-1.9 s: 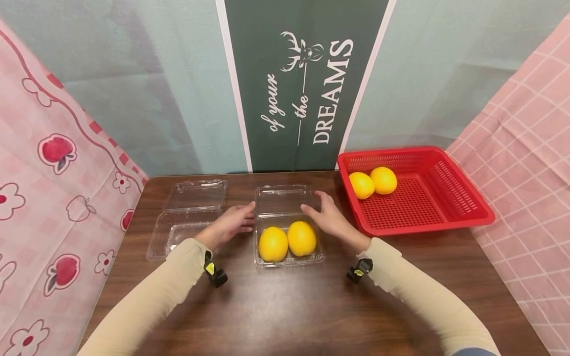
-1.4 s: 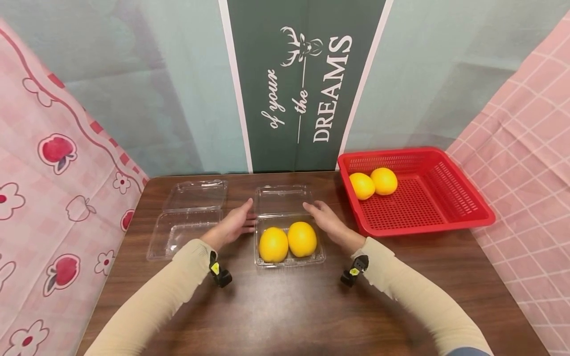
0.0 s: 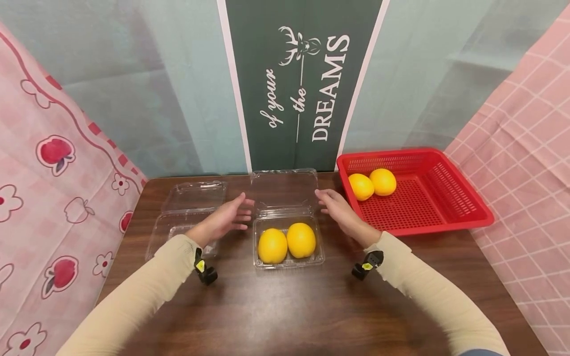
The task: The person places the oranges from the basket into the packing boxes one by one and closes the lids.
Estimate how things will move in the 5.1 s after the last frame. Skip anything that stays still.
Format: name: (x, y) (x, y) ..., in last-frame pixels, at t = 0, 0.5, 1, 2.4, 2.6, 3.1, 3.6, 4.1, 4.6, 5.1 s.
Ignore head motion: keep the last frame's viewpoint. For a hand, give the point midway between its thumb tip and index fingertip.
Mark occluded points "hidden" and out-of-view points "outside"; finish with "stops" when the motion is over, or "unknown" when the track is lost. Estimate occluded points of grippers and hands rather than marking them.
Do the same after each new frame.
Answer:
clear plastic box with two oranges: (287, 222) (287, 226) (287, 231) (288, 241) stops
left hand: (253, 199) (250, 198) (255, 202) (260, 233) (259, 238) (259, 250) (263, 264) stops
right hand: (323, 194) (325, 191) (327, 194) (328, 233) (329, 233) (327, 252) (330, 264) stops

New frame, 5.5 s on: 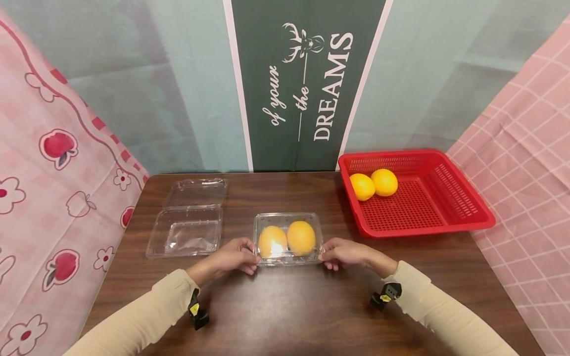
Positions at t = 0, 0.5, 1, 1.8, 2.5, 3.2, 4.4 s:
clear plastic box with two oranges: (289, 238) (288, 234) (289, 223) (290, 205) (294, 196) (297, 188) (298, 187)
left hand: (263, 261) (263, 256) (264, 239) (266, 214) (271, 202) (276, 194) (273, 196)
right hand: (329, 265) (328, 257) (325, 243) (326, 220) (330, 208) (332, 199) (333, 196)

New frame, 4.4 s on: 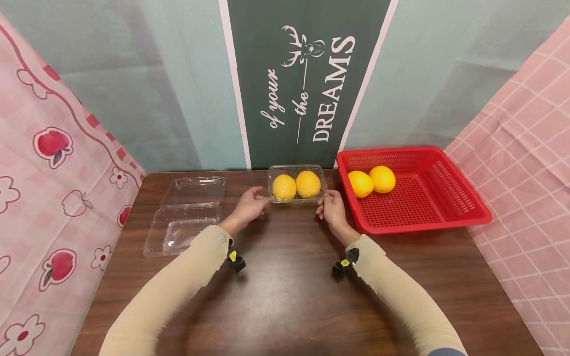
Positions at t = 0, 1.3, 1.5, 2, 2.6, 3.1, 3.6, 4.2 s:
clear plastic clamshell box: (187, 215) (187, 215) (187, 215) (187, 215) (191, 215) (191, 215) (193, 214) (203, 212)
left hand: (271, 194) (211, 211) (196, 215) (176, 231) (169, 244) (170, 239) (173, 236) (183, 232)

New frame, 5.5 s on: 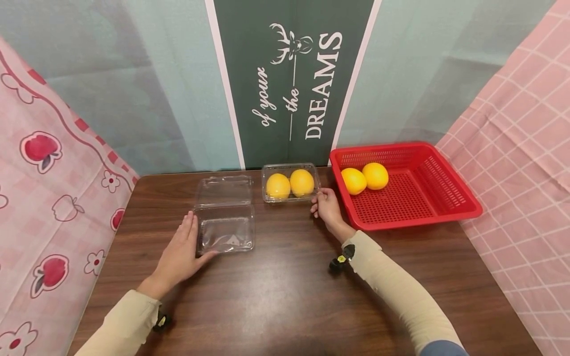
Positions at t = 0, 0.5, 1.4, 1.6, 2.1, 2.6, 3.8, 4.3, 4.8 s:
right hand: (324, 192) (324, 193) (325, 199) (321, 205) (307, 227) (347, 171) (385, 142) (383, 159) (379, 163)

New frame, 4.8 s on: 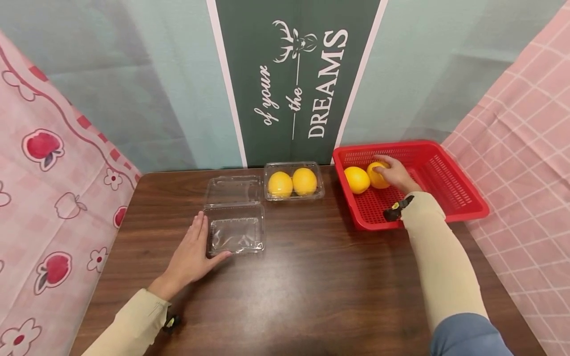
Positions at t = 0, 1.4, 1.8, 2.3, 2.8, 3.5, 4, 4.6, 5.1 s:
orange: (379, 175) (379, 179) (380, 182) (379, 180) (380, 175) (382, 170) (381, 165) (370, 148) (353, 154)
right hand: (383, 161) (383, 178) (384, 182) (384, 181) (385, 175) (386, 169) (383, 163) (371, 147) (354, 154)

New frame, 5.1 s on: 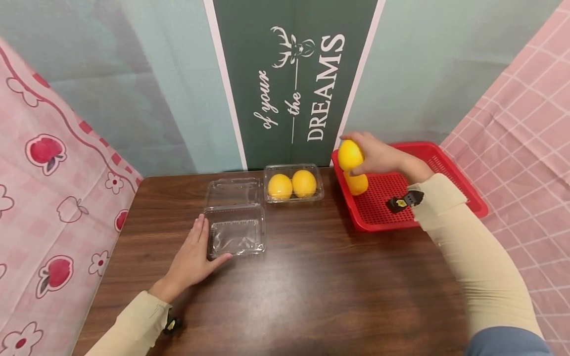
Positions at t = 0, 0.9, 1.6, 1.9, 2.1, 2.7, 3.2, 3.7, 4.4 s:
orange: (350, 155) (322, 199) (294, 210) (281, 220) (274, 222) (252, 229) (241, 231) (236, 236) (232, 235)
right hand: (352, 156) (322, 203) (292, 214) (281, 224) (273, 226) (248, 233) (238, 234) (232, 239) (229, 237)

